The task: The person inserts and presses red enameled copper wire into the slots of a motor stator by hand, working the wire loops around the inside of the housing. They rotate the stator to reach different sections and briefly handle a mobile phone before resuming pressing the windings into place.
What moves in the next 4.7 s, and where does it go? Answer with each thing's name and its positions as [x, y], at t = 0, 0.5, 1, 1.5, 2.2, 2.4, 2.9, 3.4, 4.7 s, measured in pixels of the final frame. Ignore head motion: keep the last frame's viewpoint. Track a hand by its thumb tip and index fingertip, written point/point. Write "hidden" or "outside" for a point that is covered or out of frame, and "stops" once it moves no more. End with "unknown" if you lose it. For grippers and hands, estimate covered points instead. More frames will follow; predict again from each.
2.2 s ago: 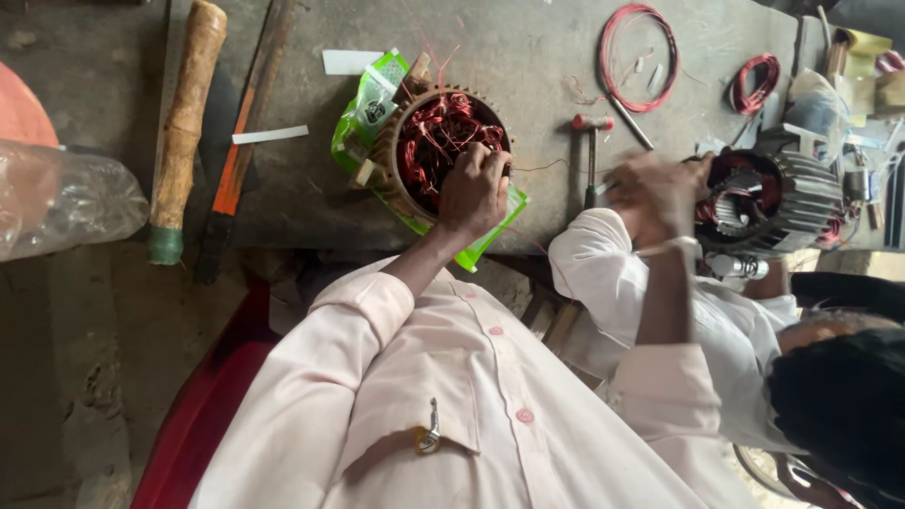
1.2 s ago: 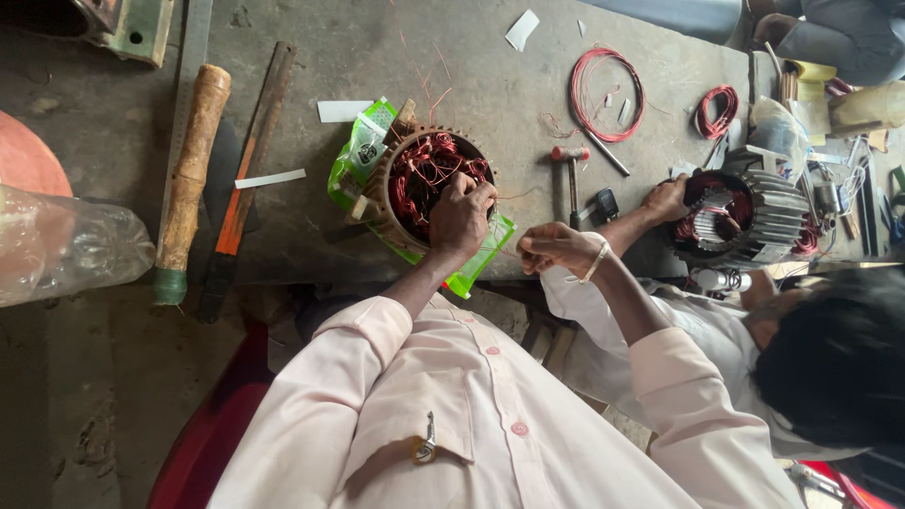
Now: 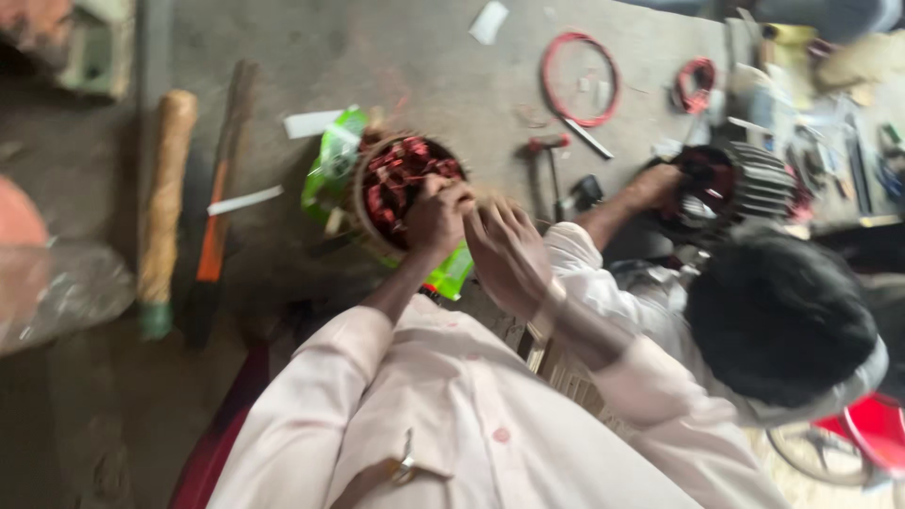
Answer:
red copper lead wires: [468, 202] [466, 197] [479, 203] [510, 208] [514, 270] [515, 273] [518, 319] [461, 263] [487, 275]
left hand: [473, 202]/[469, 196] [465, 196]/[465, 191] [466, 188]/[464, 172] [465, 194]/[458, 190] [479, 236]/[475, 225] [503, 268]/[502, 251] [503, 303]/[500, 300] [426, 268]/[425, 256] [408, 271]/[401, 267]
right hand: [478, 247]/[473, 216] [477, 212]/[469, 196] [502, 220]/[495, 209] [574, 231]/[563, 222] [526, 289]/[537, 251] [518, 285]/[521, 270] [531, 349]/[541, 349] [528, 410]/[537, 412] [476, 363]/[482, 360]

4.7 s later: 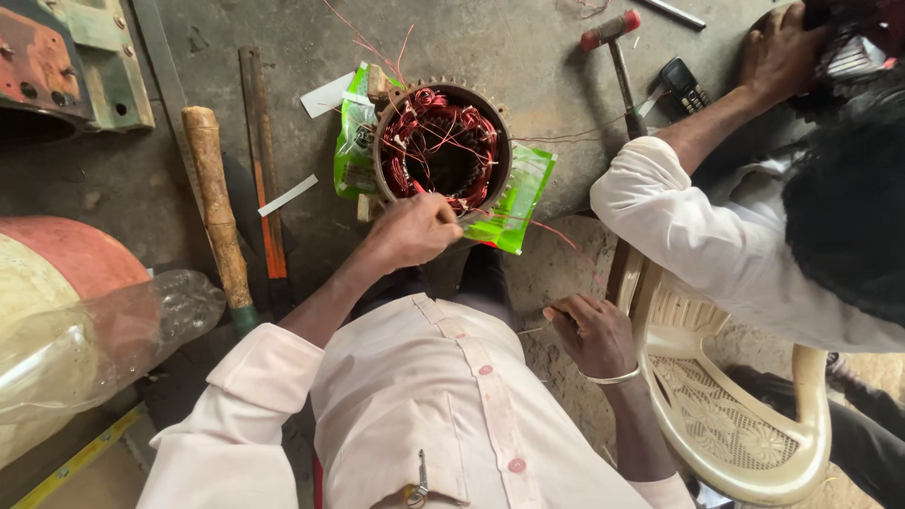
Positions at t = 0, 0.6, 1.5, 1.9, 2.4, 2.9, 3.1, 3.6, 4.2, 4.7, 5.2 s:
red copper lead wires: [537, 223] [537, 223] [537, 223] [537, 223] [537, 223] [547, 224] [536, 223] [530, 222] [498, 219] [486, 235] [482, 244]
left hand: [457, 230]/[451, 225] [449, 206]/[437, 210] [456, 215]/[441, 213] [464, 213]/[442, 209] [461, 210]/[443, 208] [459, 240]/[447, 229] [465, 232]/[444, 221] [454, 219]/[453, 249] [460, 224]/[473, 208] [468, 220]/[481, 212] [470, 220]/[478, 210]
right hand: [548, 315]/[555, 311] [528, 302]/[535, 299] [501, 290]/[506, 283] [499, 281]/[504, 275] [485, 282]/[488, 274] [476, 276]/[480, 272] [469, 272]/[472, 270] [449, 260]/[458, 238] [494, 232]/[490, 227] [508, 231]/[491, 230] [511, 244]/[492, 246]

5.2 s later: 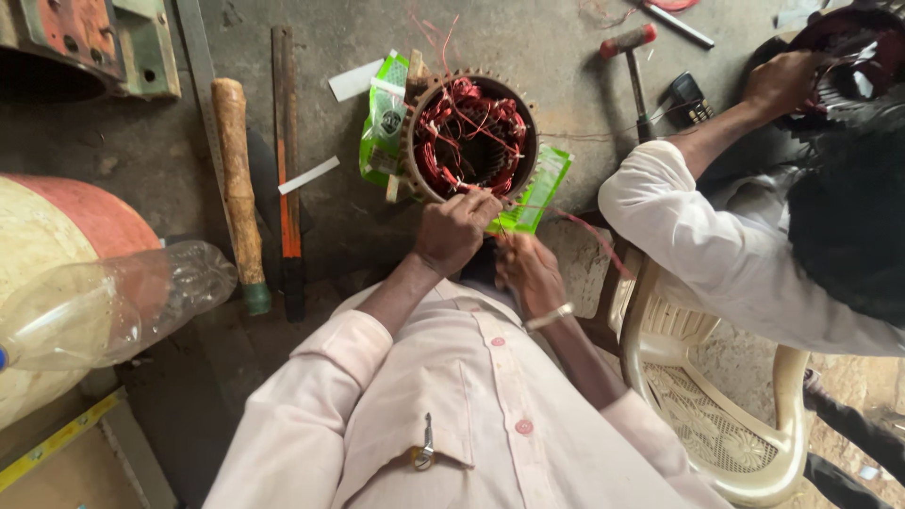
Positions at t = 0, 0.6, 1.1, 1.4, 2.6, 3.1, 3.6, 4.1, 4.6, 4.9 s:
motor stator with red copper windings: [471, 143] [471, 139] [473, 139] [475, 140] [458, 144] [449, 139] [460, 139] [451, 141] [440, 143] [442, 142]
red copper lead wires: [501, 236] [536, 272] [536, 273] [550, 212] [536, 137] [534, 125] [538, 134] [543, 130] [542, 110] [548, 107]
left hand: [489, 213]/[497, 203] [493, 212]/[501, 208] [497, 211]/[503, 206] [515, 247]/[509, 234] [531, 138]/[528, 129] [520, 128]/[521, 126] [542, 130]/[532, 129] [537, 126]/[526, 127] [534, 115]/[529, 112] [547, 104]/[540, 104]
right hand: [526, 239]/[505, 241] [574, 311]/[562, 319] [576, 315]/[587, 349] [556, 319]/[575, 350] [540, 146]/[544, 132] [540, 113]/[533, 126] [542, 147]/[562, 134] [546, 160]/[553, 127] [553, 148]/[548, 106] [546, 115]/[547, 108]

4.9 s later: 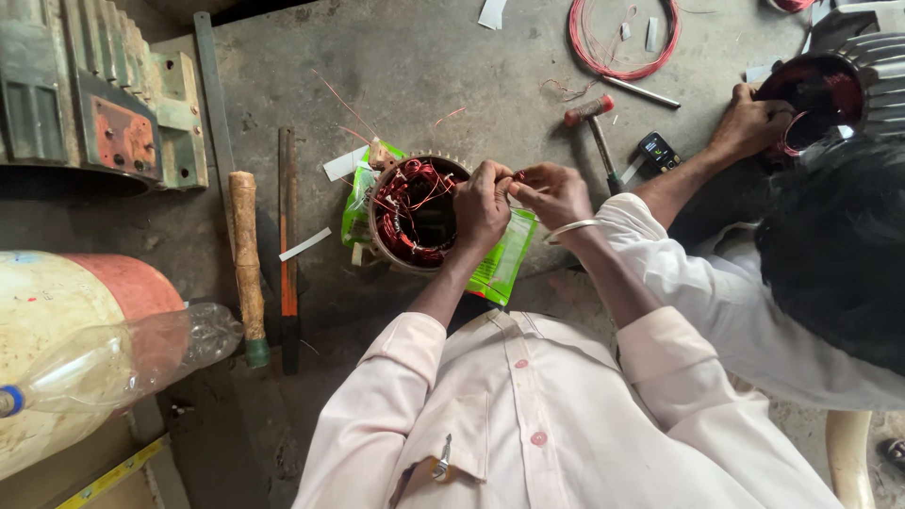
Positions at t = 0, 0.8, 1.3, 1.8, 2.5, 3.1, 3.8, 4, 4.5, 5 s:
red copper lead wires: [512, 177] [518, 179] [520, 182] [519, 188] [528, 200] [530, 177] [530, 264] [535, 227] [538, 226] [560, 225]
left hand: [511, 174]/[505, 174] [517, 187]/[511, 186] [515, 182]/[512, 179] [516, 185]/[515, 183] [523, 190]/[524, 183] [525, 193]/[523, 187] [521, 179]/[519, 176] [526, 190]/[522, 182] [532, 181]/[511, 207] [547, 191]/[526, 215]
right hand: [516, 182]/[520, 175] [523, 181]/[524, 183] [528, 187]/[532, 189] [531, 188]/[523, 206] [552, 231]/[535, 220] [526, 183]/[535, 171] [539, 277]/[533, 281] [545, 245]/[549, 244] [553, 239]/[539, 251] [589, 229]/[575, 246]

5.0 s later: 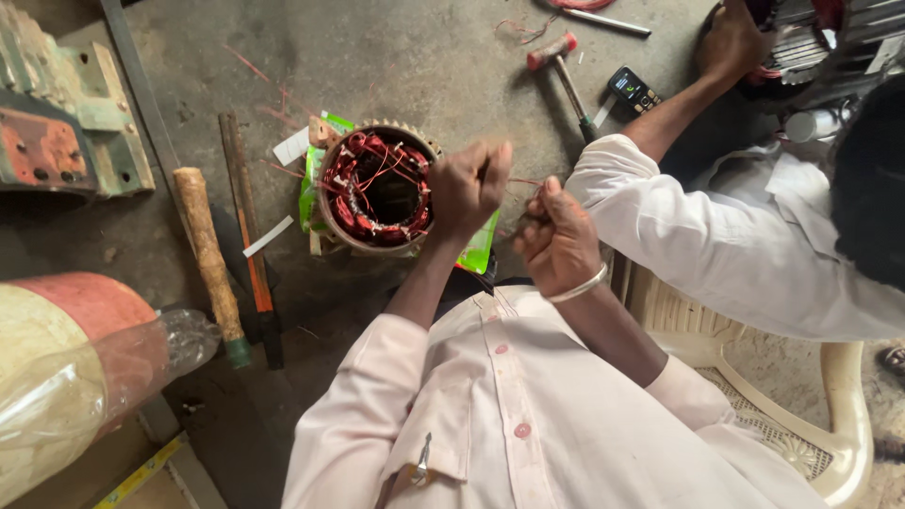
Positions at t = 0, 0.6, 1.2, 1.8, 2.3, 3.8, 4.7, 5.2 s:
smartphone in green case: hidden hidden hidden hidden hidden [341, 303] [401, 264] [409, 268]
red copper lead wires: [525, 181] [493, 190] [504, 152] [497, 175] stops
left hand: [505, 146]/[487, 175] [484, 124]/[474, 166] [472, 83]/[459, 102] [391, 224]/[389, 221] [399, 302]/[399, 305] [259, 322]/[359, 217] [283, 260]/[398, 182] [296, 259]/[406, 186]
right hand: [556, 181]/[543, 202] [495, 207]/[503, 211] [603, 283]/[583, 307] [540, 343]/[535, 328] [520, 346]/[509, 329] [453, 350]/[436, 342] [484, 314]/[478, 272] [476, 336]/[481, 248]

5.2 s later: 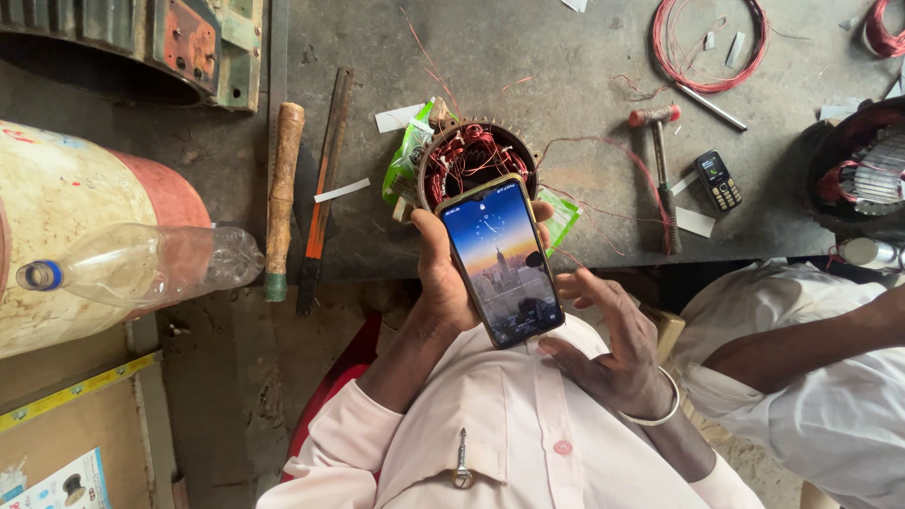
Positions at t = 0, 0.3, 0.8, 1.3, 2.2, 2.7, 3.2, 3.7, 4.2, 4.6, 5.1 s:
smartphone in green case: [501, 262] [576, 260] [644, 418] [612, 378] hidden hidden hidden hidden hidden hidden hidden
left hand: [408, 218]/[520, 189] [587, 271]/[592, 201] [482, 285]/[489, 275] [423, 210]/[428, 197] [438, 162]/[428, 157] [430, 168]/[421, 167] [435, 154]/[428, 146] [424, 179]/[412, 175] [426, 176]/[417, 169] [426, 154]/[416, 159] [427, 181]/[413, 165]
right hand: [537, 343]/[581, 263] [545, 338]/[586, 239] [633, 421]/[632, 403] [592, 371]/[590, 342] [570, 347]/[583, 319] [588, 359]/[596, 335] [589, 352]/[595, 335] [588, 355]/[593, 340] [588, 347]/[592, 337] [592, 347]/[597, 336] [586, 352]/[589, 340]

